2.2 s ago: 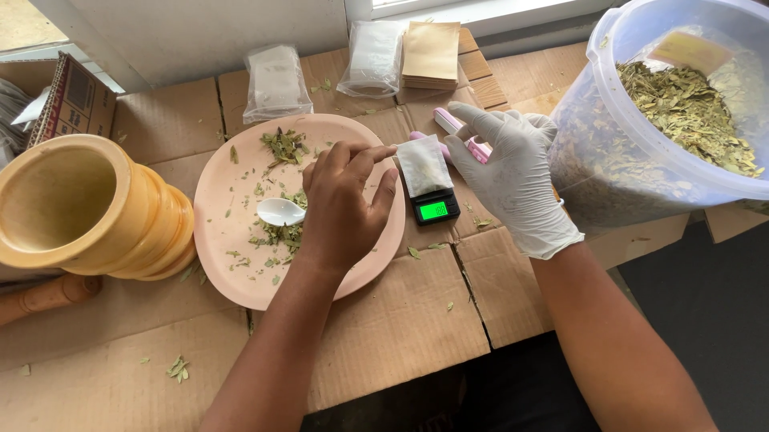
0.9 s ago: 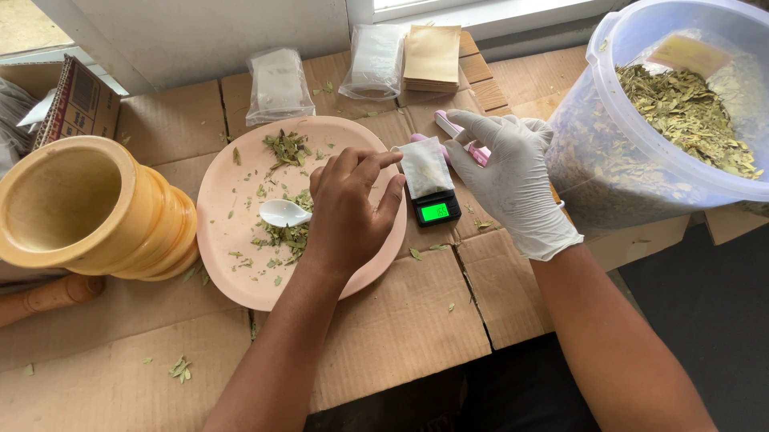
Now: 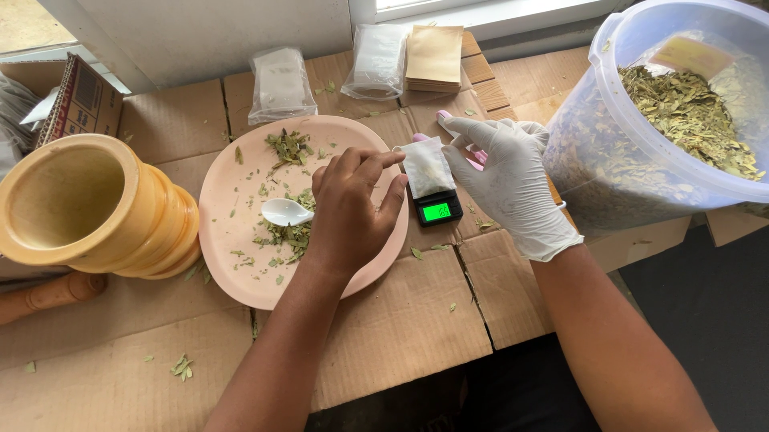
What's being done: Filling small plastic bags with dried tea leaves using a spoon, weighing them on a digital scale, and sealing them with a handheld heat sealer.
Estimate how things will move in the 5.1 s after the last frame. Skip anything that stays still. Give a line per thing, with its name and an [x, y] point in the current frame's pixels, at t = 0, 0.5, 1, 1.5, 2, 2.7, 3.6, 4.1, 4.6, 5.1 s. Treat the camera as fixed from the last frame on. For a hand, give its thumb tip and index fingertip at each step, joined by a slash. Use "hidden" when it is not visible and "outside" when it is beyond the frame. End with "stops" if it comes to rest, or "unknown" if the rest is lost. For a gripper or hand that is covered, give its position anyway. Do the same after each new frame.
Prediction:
white filled tea bag: [425, 167] [425, 167] [425, 167] [430, 137] [400, 147] [396, 162] [390, 156] [388, 162] [386, 171] [385, 172]
pink handheld heat sealer: [463, 143] [463, 143] [463, 143] [463, 143] [467, 146] [456, 130] [427, 152] [422, 156] stops
left hand: [401, 179]/[403, 157] [402, 179]/[403, 158] [404, 181]/[404, 159] [416, 177]/[381, 127] [411, 171]/[406, 163] [392, 179]/[403, 170] [390, 167]/[390, 180] [389, 178]/[398, 164] stops
right hand: [447, 154]/[441, 123] [447, 155]/[440, 125] [444, 167]/[437, 144] [441, 156]/[440, 128] [460, 163]/[469, 127] [443, 155]/[471, 163] [418, 180]/[435, 126] [418, 181]/[427, 132] stops

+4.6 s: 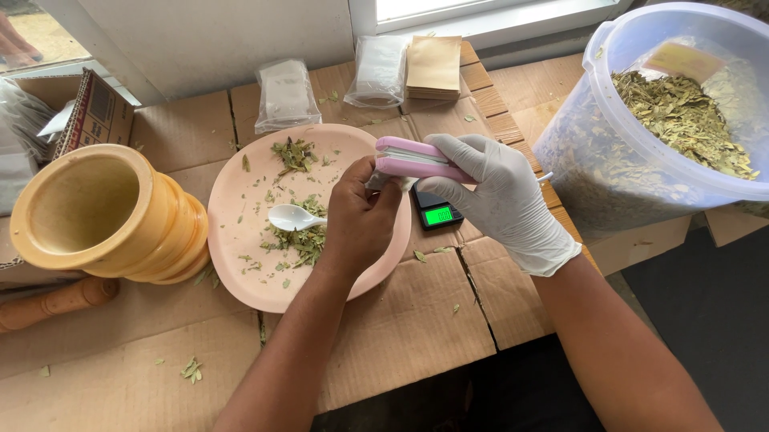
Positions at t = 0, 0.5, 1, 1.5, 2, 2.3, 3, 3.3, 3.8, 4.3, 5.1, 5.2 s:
white filled tea bag: [389, 175] [388, 177] [390, 177] [407, 163] [409, 162] [407, 162] [409, 159] [412, 156] [401, 182] [395, 189] [387, 190] [394, 194]
pink handheld heat sealer: [424, 160] [424, 161] [425, 162] [436, 139] [435, 131] [432, 131] [436, 127] [438, 125] [419, 160] [412, 165] stops
left hand: [392, 183]/[400, 166] [393, 181]/[400, 168] [393, 183]/[400, 169] [388, 170]/[402, 158] [398, 169]/[402, 183] [396, 171]/[397, 184] [407, 170]/[384, 154] [405, 169]/[386, 152] [394, 163]/[391, 158] [398, 165]/[388, 156] [397, 171]/[381, 161] [403, 175]/[386, 165]
right hand: [423, 183]/[427, 141] [423, 182]/[429, 142] [426, 182]/[429, 142] [441, 156]/[442, 138] [449, 143]/[437, 140] [446, 139]/[433, 140] [452, 139]/[440, 149] [450, 133]/[441, 155] [421, 173]/[425, 152] [414, 180]/[416, 159] [419, 186]/[417, 142] [413, 185]/[407, 152]

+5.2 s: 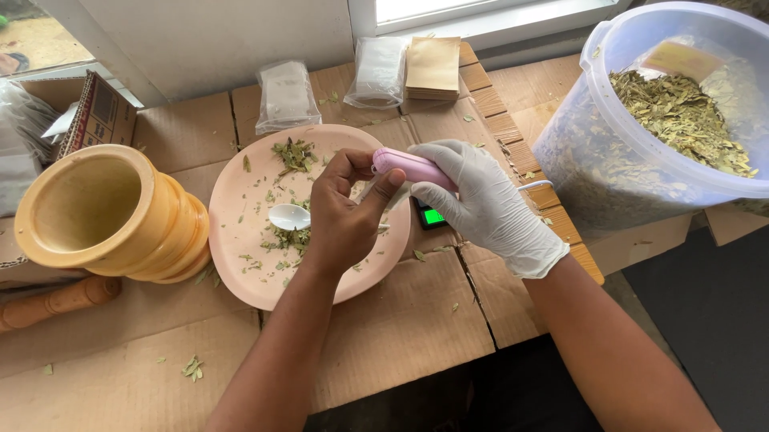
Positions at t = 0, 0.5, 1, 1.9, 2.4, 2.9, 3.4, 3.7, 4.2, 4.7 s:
white filled tea bag: [392, 193] [396, 196] [392, 205] [417, 169] [400, 188] [411, 176] [411, 168] [414, 173] [417, 168] [402, 177]
pink handheld heat sealer: [415, 168] [415, 169] [408, 174] [445, 136] [423, 159] [436, 145] [439, 142] [439, 142] [444, 134] [428, 150]
left hand: [401, 174]/[384, 165] [403, 171]/[392, 164] [412, 181]/[396, 171] [432, 195]/[417, 176] [423, 187]/[408, 178] [431, 188]/[413, 182] [425, 184]/[402, 170] [424, 183]/[408, 183] [421, 182]/[408, 179] [415, 175]/[405, 172]
right hand: [411, 184]/[405, 152] [419, 185]/[423, 173] [413, 189]/[415, 176] [448, 149]/[457, 153] [430, 172]/[437, 167] [439, 159]/[445, 159] [444, 157]/[450, 160] [441, 158]/[449, 160] [448, 148]/[451, 162] [432, 164]/[437, 171]

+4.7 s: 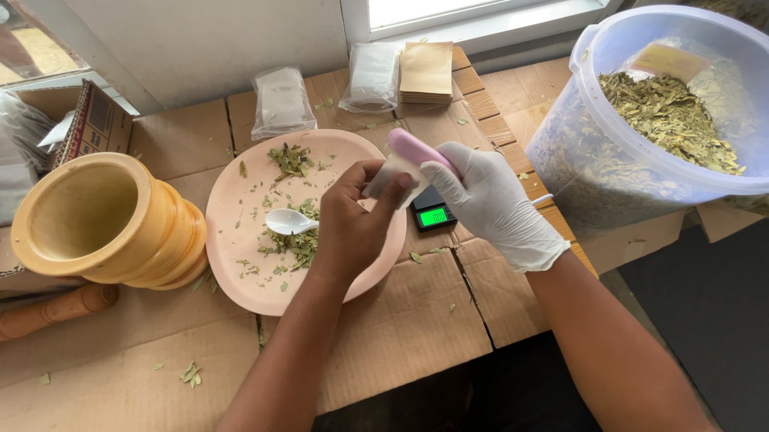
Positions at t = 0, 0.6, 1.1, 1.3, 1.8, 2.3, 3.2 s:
white filled tea bag: [396, 179] [397, 181] [397, 182] [397, 182] [395, 181] [376, 163] [387, 161]
pink handheld heat sealer: [422, 152] [420, 151] [419, 152] [420, 152] [418, 150] [453, 138] [466, 156]
left hand: [409, 177]/[399, 174] [402, 175]/[396, 183] [402, 174]/[396, 185] [403, 175]/[397, 184] [401, 174]/[397, 181] [372, 157]/[372, 165] [381, 168]/[385, 165]
right hand: [426, 166]/[431, 173] [427, 160]/[426, 178] [431, 160]/[428, 179] [429, 160]/[430, 181] [429, 157]/[434, 182] [437, 158]/[465, 131] [419, 166]/[409, 160]

